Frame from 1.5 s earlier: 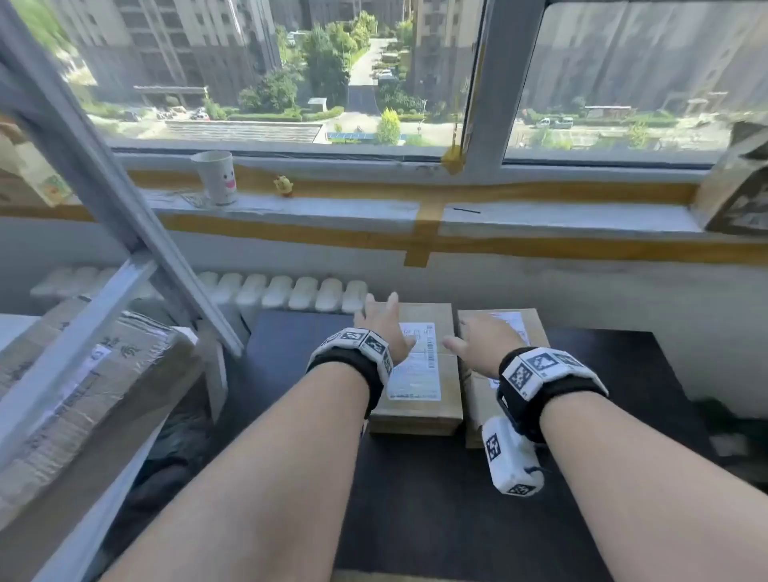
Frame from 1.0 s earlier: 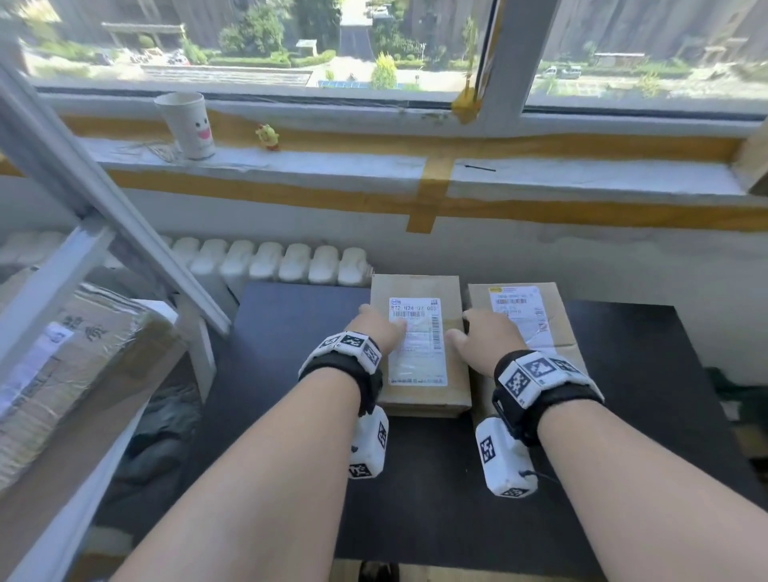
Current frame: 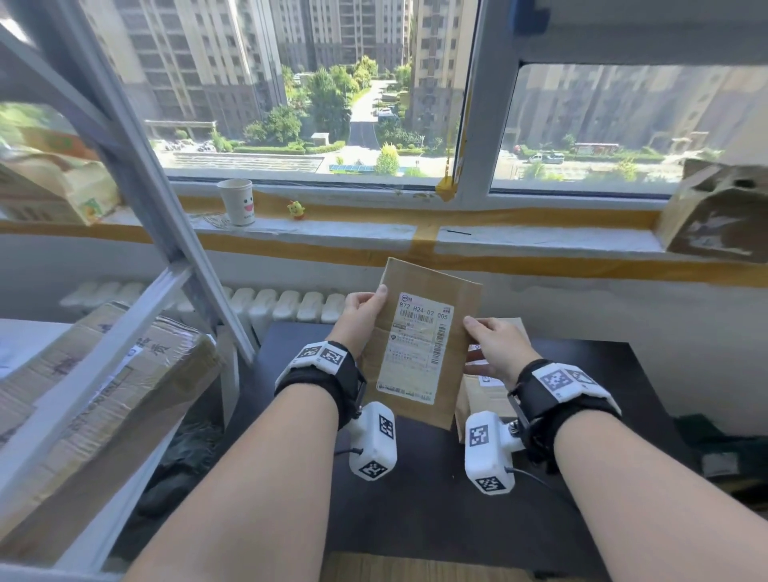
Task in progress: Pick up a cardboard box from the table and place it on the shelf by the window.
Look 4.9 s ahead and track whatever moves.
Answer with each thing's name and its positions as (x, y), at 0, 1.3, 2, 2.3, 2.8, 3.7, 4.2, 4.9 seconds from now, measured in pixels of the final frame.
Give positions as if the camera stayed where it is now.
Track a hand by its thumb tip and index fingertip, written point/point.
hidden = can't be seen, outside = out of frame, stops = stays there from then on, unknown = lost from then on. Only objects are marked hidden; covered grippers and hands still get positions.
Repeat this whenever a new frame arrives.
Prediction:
cardboard box with long white label: (419, 342) (434, 364) outside outside outside hidden hidden outside
left hand: (389, 281)/(385, 299) (407, 313)/(423, 333) (301, 511)/(338, 520) outside outside unknown
right hand: (463, 318)/(460, 326) (476, 339)/(463, 361) (416, 558)/(408, 561) outside unknown

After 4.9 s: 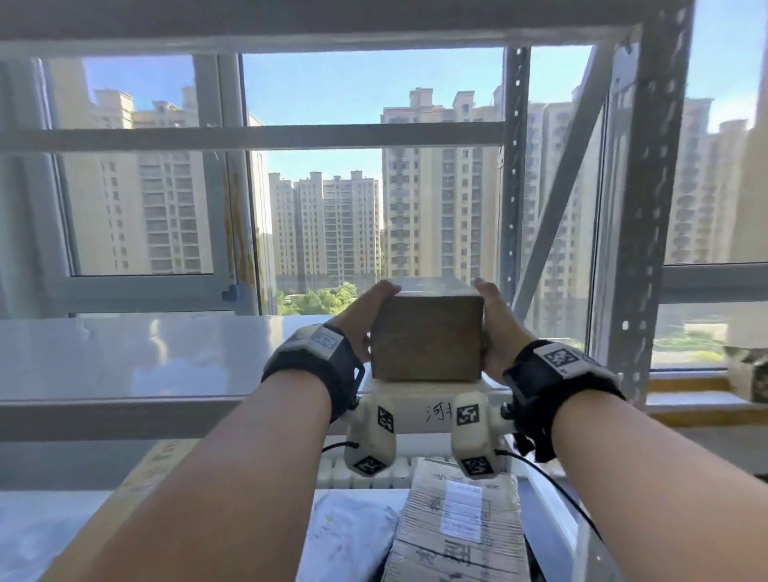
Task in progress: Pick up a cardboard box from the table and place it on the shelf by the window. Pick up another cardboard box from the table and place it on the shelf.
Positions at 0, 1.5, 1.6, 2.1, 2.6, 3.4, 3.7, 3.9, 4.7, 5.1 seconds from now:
left hand: (403, 288)/(402, 310) (673, 389)/(665, 386) (751, 434)/(737, 425) outside outside (741, 478)/(722, 474) (707, 480)/(682, 477) (690, 482)/(663, 480) (689, 459)/(667, 496) (691, 449)/(673, 489)
right hand: (473, 276)/(444, 310) outside/(761, 425) outside outside outside outside outside/(764, 481) (753, 481)/(744, 479) (727, 469)/(721, 497) (725, 463)/(720, 489)

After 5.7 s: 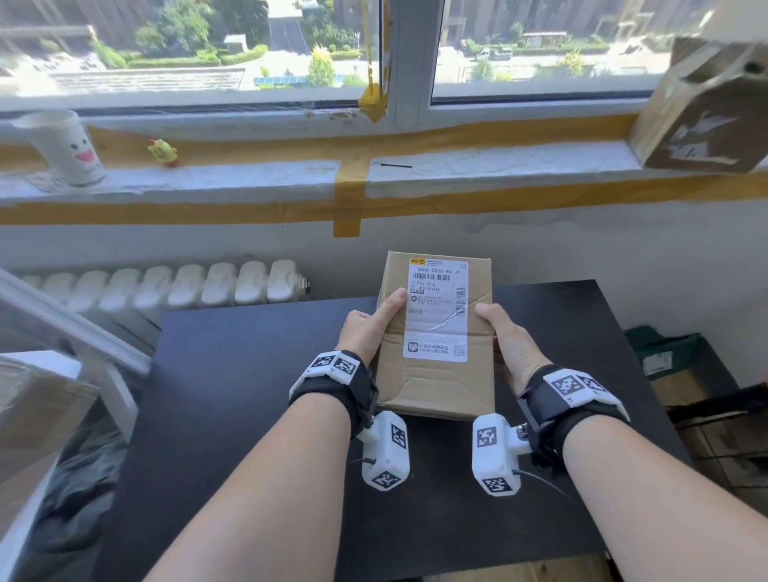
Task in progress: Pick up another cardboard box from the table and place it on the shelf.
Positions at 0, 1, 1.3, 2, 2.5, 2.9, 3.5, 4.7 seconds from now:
cardboard box with yellow-marked white label: (436, 335) outside outside hidden hidden hidden hidden hidden
left hand: (411, 289)/(396, 321) outside/(265, 581) outside unknown
right hand: (475, 304)/(462, 323) (382, 561)/outside outside unknown

